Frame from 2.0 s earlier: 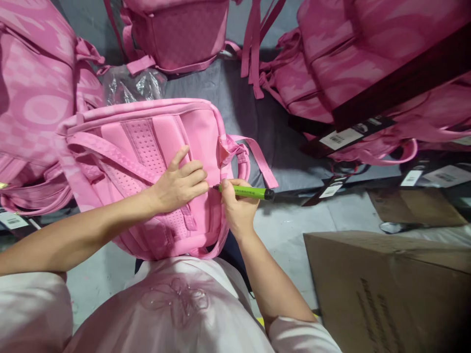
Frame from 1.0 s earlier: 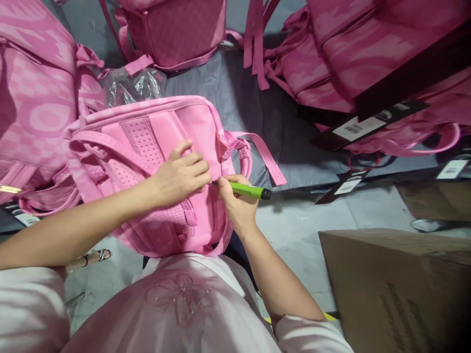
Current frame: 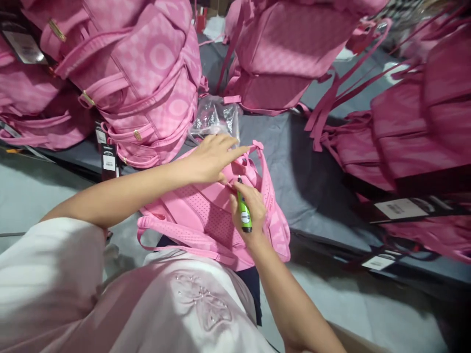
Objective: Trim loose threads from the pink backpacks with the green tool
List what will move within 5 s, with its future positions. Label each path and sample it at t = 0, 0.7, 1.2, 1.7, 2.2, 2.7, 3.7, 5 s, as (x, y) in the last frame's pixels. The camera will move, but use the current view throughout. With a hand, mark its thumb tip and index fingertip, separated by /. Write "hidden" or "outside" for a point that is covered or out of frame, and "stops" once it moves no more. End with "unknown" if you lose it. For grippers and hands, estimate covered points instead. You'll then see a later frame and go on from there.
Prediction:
pink backpack: (213, 211) (217, 204) (215, 203) (214, 203) (213, 200) stops
green pen-shaped thread trimmer: (244, 208) (249, 207) (239, 179) (241, 177) (247, 183) (241, 187) (235, 188) (237, 190)
left hand: (227, 172)/(246, 148) (227, 174)/(254, 151) (225, 174)/(248, 149) (225, 176)/(244, 148) (225, 169)/(240, 150) (225, 168)/(239, 150) (224, 167)/(238, 151) (210, 173)/(237, 150)
right hand: (232, 197)/(230, 186) (237, 194)/(238, 182) (232, 178)/(241, 165) (232, 179)/(241, 164) (236, 183)/(236, 180) (233, 187)/(227, 184) (228, 187)/(225, 184) (229, 187)/(227, 184)

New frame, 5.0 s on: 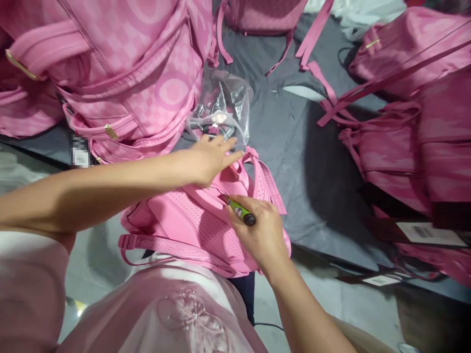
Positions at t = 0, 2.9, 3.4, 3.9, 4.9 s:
green pen-shaped thread trimmer: (238, 210) hidden hidden (215, 206) (197, 195)

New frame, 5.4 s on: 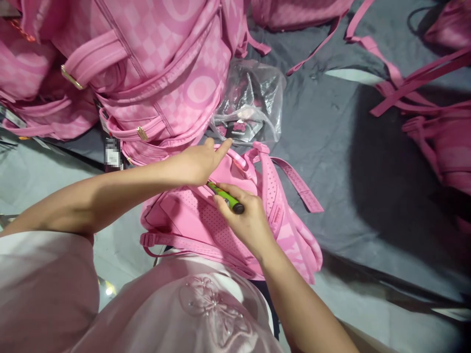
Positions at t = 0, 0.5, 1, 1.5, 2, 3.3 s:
pink backpack: (227, 218) (227, 219) (221, 221) (225, 212) (223, 217) (215, 228)
green pen-shaped thread trimmer: (226, 197) (228, 199) (265, 189) (260, 143) (258, 121) (219, 197)
left hand: (202, 173)/(229, 140) (202, 173)/(228, 141) (199, 171)/(229, 142) (198, 168)/(228, 143) (200, 167)/(229, 142) (192, 191)/(193, 160)
right hand: (217, 197)/(213, 186) (217, 196)/(213, 186) (252, 178)/(242, 176) (239, 136)/(242, 123) (255, 120)/(250, 122) (221, 196)/(218, 200)

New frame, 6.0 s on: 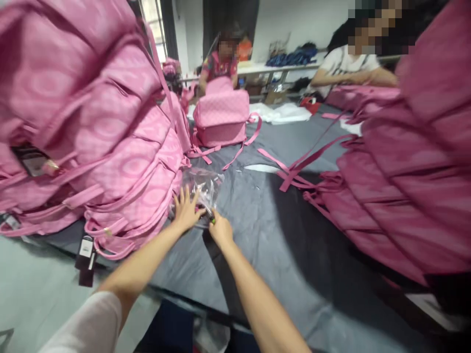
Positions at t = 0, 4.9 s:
clear plastic pouch of small items: (200, 194) (276, 208)
left hand: (204, 207)/(199, 187) (117, 288)/(127, 260)
right hand: (217, 222)/(212, 210) outside/(252, 346)

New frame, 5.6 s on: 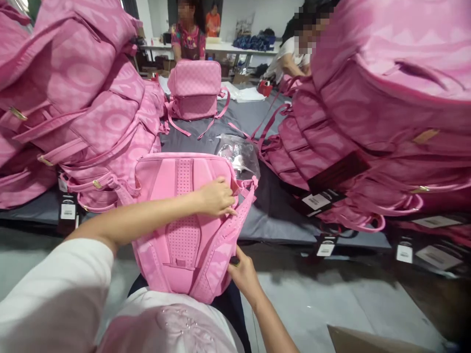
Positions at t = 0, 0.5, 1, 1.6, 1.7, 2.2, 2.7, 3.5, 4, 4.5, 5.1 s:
pink backpack: (188, 224) (198, 202) (189, 229) (188, 208) (185, 207) (183, 198) (182, 197) (183, 194) (183, 193) (183, 197) (163, 227)
green pen-shaped thread trimmer: hidden hidden hidden (252, 191) (245, 201) (252, 218) (243, 209) (248, 208) (243, 206) (252, 211) (293, 286)
left hand: (235, 213)/(225, 202) (220, 163)/(215, 161) (215, 185)/(208, 179) (218, 206)/(221, 197) (219, 208)/(222, 199) (222, 211)/(218, 210) (218, 207)/(219, 213) (221, 208)/(219, 210) (221, 207)/(218, 209) (219, 208)/(216, 204) (201, 257)/(189, 274)

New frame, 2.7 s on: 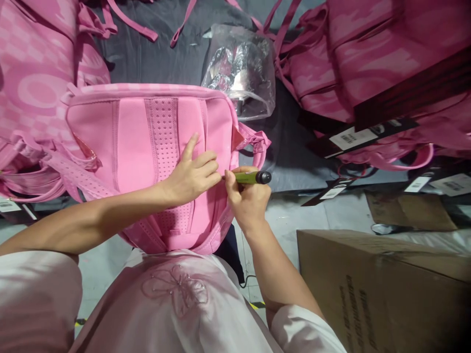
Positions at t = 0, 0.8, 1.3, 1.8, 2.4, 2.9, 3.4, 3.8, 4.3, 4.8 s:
pink backpack: (155, 167) (155, 163) (154, 161) (155, 167) hidden (140, 243) (158, 217) (160, 208) (156, 205) (152, 208)
green pen-shaped thread trimmer: (248, 177) (256, 174) (247, 172) (262, 181) hidden (170, 240) (171, 219) (178, 193) (179, 188) (170, 186)
left hand: (210, 173)/(211, 180) (214, 176)/(211, 177) (214, 173)/(210, 176) (211, 176)/(206, 171) unknown
right hand: (225, 171)/(227, 177) (231, 169)/(228, 177) (228, 168)/(227, 175) (236, 174)/(237, 178) unknown

